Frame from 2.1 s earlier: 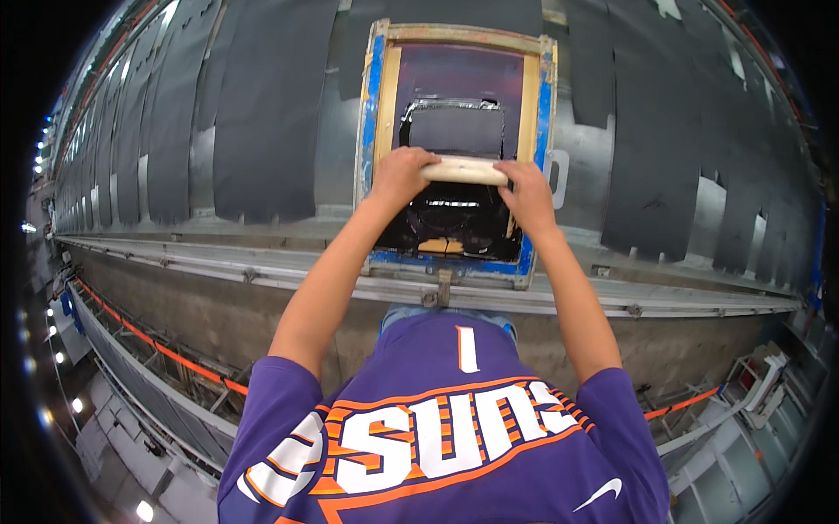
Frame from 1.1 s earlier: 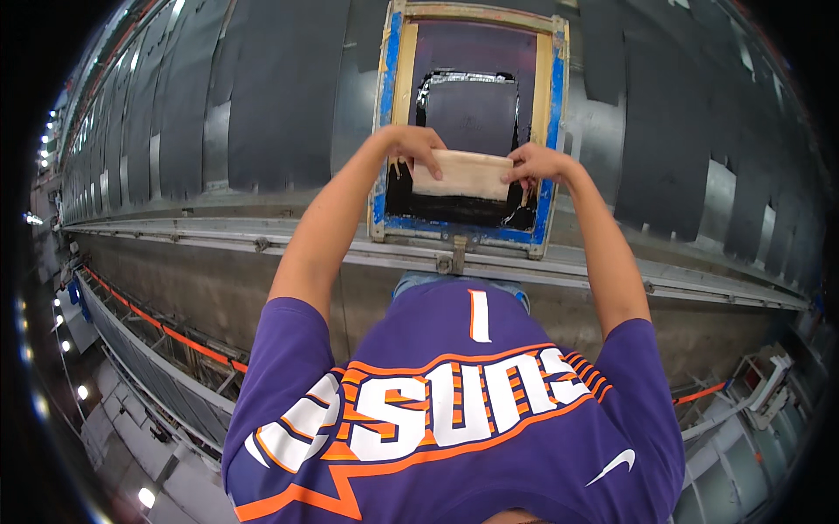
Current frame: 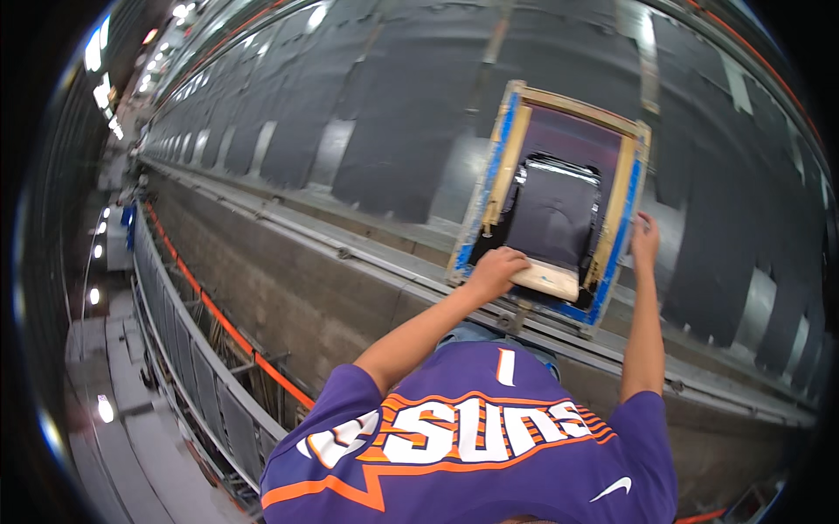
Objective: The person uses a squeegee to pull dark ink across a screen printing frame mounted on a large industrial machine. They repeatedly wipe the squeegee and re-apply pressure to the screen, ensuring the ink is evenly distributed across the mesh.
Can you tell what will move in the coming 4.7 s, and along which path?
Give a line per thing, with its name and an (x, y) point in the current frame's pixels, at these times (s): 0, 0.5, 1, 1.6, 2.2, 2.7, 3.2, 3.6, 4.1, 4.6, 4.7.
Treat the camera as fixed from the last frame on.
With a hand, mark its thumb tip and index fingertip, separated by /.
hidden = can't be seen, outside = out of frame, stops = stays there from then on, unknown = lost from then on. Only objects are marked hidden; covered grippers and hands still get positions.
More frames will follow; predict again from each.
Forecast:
wooden squeegee: (540, 276) (431, 242) (404, 225) (421, 152) (412, 140) (387, 232) (393, 215) (413, 145) (387, 230) stops
screen printing frame with blue tape: (553, 204) (453, 174) (432, 170) (423, 169) (423, 169) (423, 169) (423, 169) (423, 169) (423, 169) (442, 173) (447, 173)
left hand: (509, 278)/(526, 265) (410, 253)/(419, 239) (381, 226)/(396, 214) (398, 152)/(409, 146) (390, 149)/(403, 138) (365, 228)/(376, 221) (375, 212)/(382, 205) (389, 151)/(399, 141) (366, 230)/(374, 221) (364, 237)/(374, 223) (361, 237)/(372, 223)
right hand: (637, 218)/(638, 214) (537, 172)/(540, 170) (498, 173)/(501, 171) (445, 164)/(444, 152) (438, 150)/(437, 141) (406, 245)/(407, 229) (408, 226)/(423, 224) (432, 155)/(434, 143) (441, 209)/(456, 197) (504, 166)/(511, 167) (508, 168)/(516, 169)

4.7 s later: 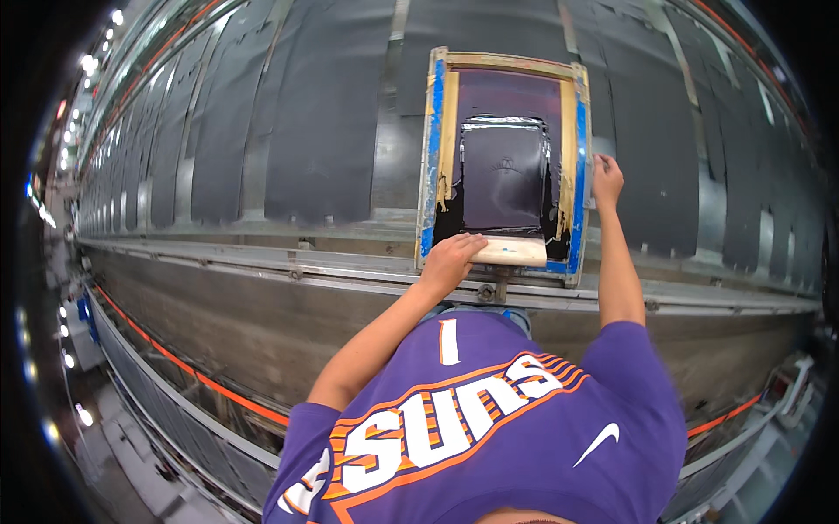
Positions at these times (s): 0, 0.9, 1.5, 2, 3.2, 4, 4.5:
wooden squeegee: (502, 250) (511, 115) (497, 252) (502, 178) (503, 247) (343, 230) (349, 217)
screen printing frame with blue tape: (506, 162) (499, 168) (499, 168) (499, 168) (499, 161) (353, 159) (346, 161)
left hand: (468, 260)/(484, 240) (480, 122)/(490, 109) (463, 253)/(480, 239) (473, 179)/(477, 170) (470, 259)/(486, 238) (314, 244)/(322, 224) (327, 217)/(338, 210)
right hand: (594, 156)/(596, 155) (549, 129)/(547, 105) (534, 270)/(530, 249) (534, 182)/(540, 179) (590, 145)/(591, 143) (424, 143)/(426, 141) (420, 146)/(433, 133)

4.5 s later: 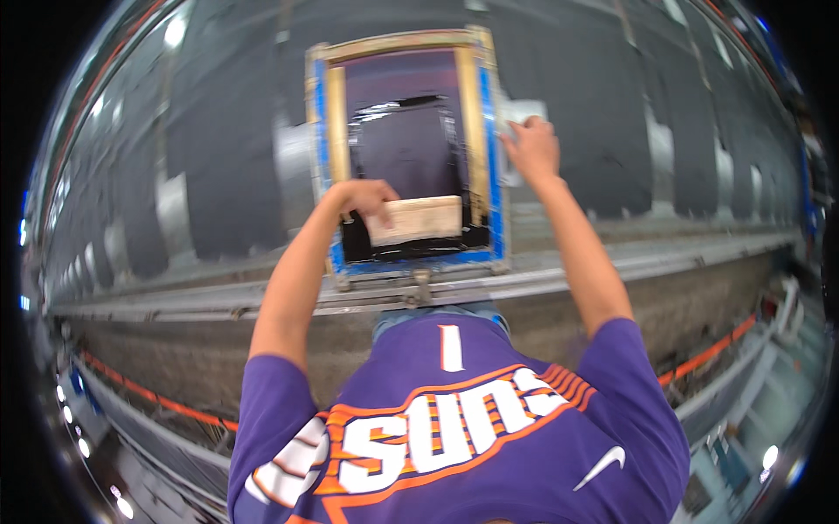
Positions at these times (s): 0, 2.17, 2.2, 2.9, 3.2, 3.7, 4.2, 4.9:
wooden squeegee: (413, 219) (412, 113) (415, 121) (429, 235) (374, 249) (252, 250) (234, 178) (244, 207)
screen printing frame with blue tape: (406, 152) (406, 152) (406, 152) (411, 150) (362, 148) (250, 184) (240, 190) (240, 190)
left hand: (387, 223)/(394, 213) (378, 129)/(383, 110) (378, 137)/(385, 118) (396, 250)/(407, 230) (346, 267)/(349, 246) (237, 271)/(238, 257) (223, 193)/(230, 179) (225, 219)/(230, 205)
right hand: (498, 133)/(506, 117) (448, 116)/(444, 103) (451, 125)/(445, 112) (509, 123)/(510, 117) (460, 108)/(460, 106) (312, 149)/(317, 145) (249, 157)/(258, 131) (269, 207)/(263, 194)

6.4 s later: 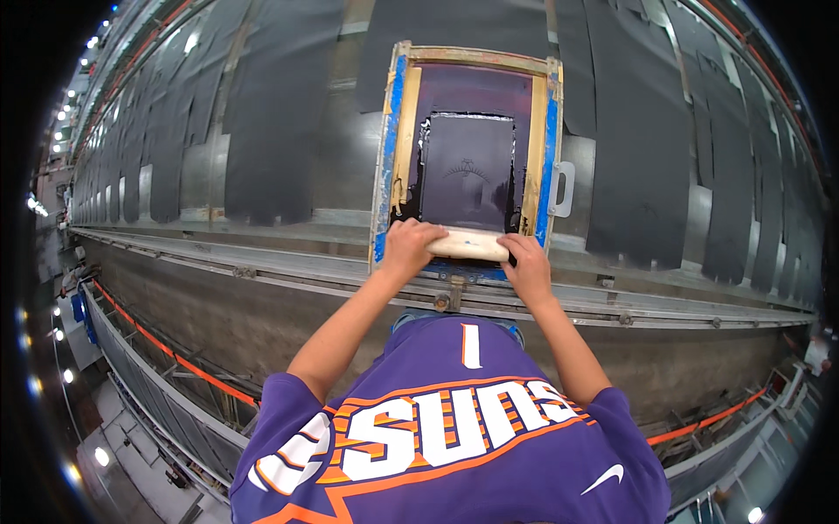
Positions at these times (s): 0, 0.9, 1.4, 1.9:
wooden squeegee: (467, 244) (333, 233) (281, 216) (273, 156)
screen printing frame with blue tape: (469, 162) (344, 154) (304, 160) (285, 165)
left hand: (429, 242)/(444, 231) (310, 247)/(314, 229) (263, 230)/(268, 217) (260, 169)/(271, 154)
right hand: (503, 254)/(503, 233) (431, 128)/(431, 127) (361, 136)/(366, 134) (285, 144)/(295, 122)

